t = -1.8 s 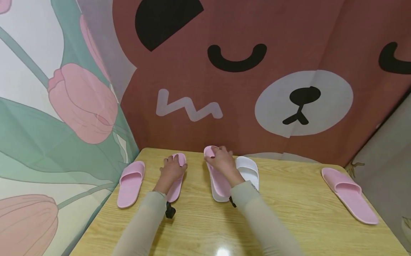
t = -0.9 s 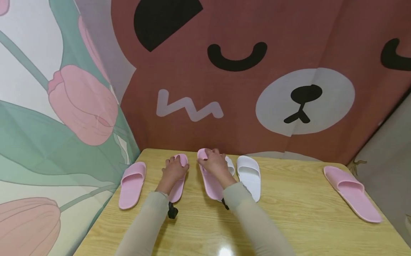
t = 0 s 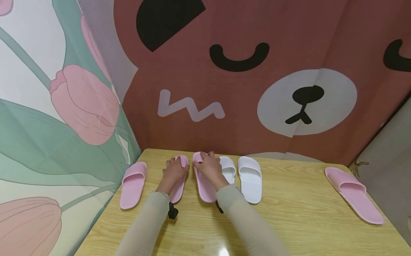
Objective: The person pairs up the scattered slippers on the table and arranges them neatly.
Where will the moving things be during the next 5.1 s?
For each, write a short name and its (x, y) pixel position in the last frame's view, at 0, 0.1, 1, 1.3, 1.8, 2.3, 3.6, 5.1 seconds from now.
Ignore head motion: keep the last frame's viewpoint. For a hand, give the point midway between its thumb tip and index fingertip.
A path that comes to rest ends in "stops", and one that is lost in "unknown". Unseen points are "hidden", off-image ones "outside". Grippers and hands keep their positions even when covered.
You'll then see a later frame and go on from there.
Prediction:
pink slipper: (205, 177) (205, 178) (201, 180) stops
right hand: (198, 157) (198, 158) (195, 161) (194, 162) (193, 163) (192, 164) (193, 164) (215, 158)

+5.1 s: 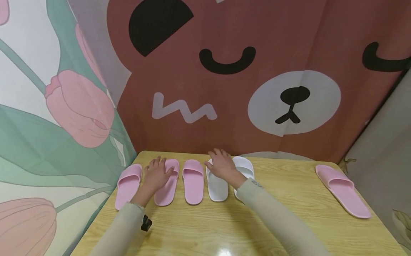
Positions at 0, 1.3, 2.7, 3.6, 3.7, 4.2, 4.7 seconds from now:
left hand: (170, 163) (152, 168) (144, 173) stops
right hand: (208, 158) (232, 157) (251, 159) (261, 165) (263, 165) (276, 164) (286, 166)

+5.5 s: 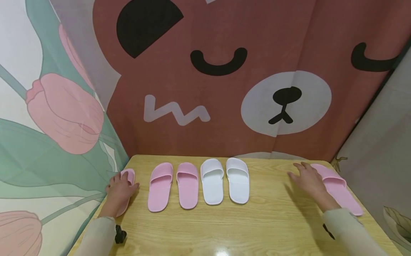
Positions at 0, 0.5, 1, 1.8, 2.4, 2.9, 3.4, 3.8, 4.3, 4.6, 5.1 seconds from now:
pink slipper: (336, 189) (336, 189) (336, 189) (336, 189) (333, 187) (330, 186) (328, 187) stops
right hand: (293, 168) (301, 169) (308, 169) (315, 171) (317, 171) stops

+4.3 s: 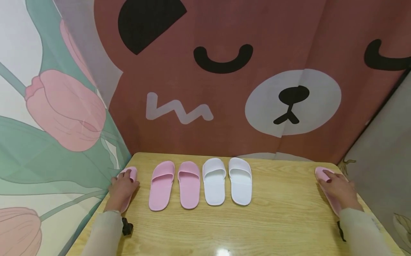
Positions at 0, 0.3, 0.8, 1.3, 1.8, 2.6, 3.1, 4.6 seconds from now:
pink slipper: (124, 189) (124, 189) (123, 190) (123, 187) (125, 185) (129, 184) (134, 183) (153, 179)
left hand: (134, 177) (134, 177) (132, 176) (132, 173) (134, 169) (137, 168) (143, 166) (164, 161)
right hand: (325, 175) (325, 174) (327, 175) (329, 171) (329, 169) (330, 169) (325, 168) (319, 168)

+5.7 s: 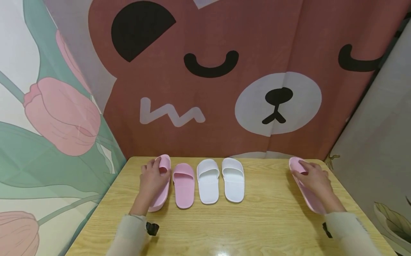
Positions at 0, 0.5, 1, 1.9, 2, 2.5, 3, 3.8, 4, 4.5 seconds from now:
pink slipper: (159, 181) (161, 182) (166, 182) (175, 181) (175, 181) (181, 180) (188, 180) (194, 179) (196, 179) (202, 178)
pink slipper: (307, 186) (304, 185) (302, 186) (298, 186) (297, 186) (295, 186) (293, 185) (291, 185) stops
left hand: (166, 165) (169, 165) (173, 164) (183, 164) (183, 164) (190, 163) (196, 163) (203, 162) (205, 162) (210, 163)
right hand: (299, 165) (296, 165) (294, 166) (290, 167) (289, 167) (287, 166) (285, 166) stops

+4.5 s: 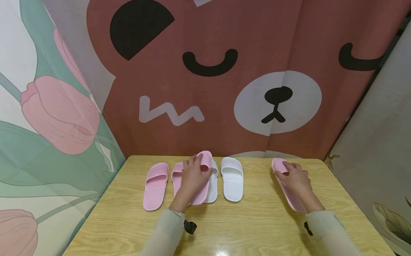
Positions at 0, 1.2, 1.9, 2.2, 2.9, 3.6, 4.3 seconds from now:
pink slipper: (200, 178) (214, 179) (222, 179) (225, 179) (234, 180) (242, 180) (250, 181)
left hand: (209, 162) (223, 162) (231, 162) (234, 163) (244, 164) (252, 164) (259, 164)

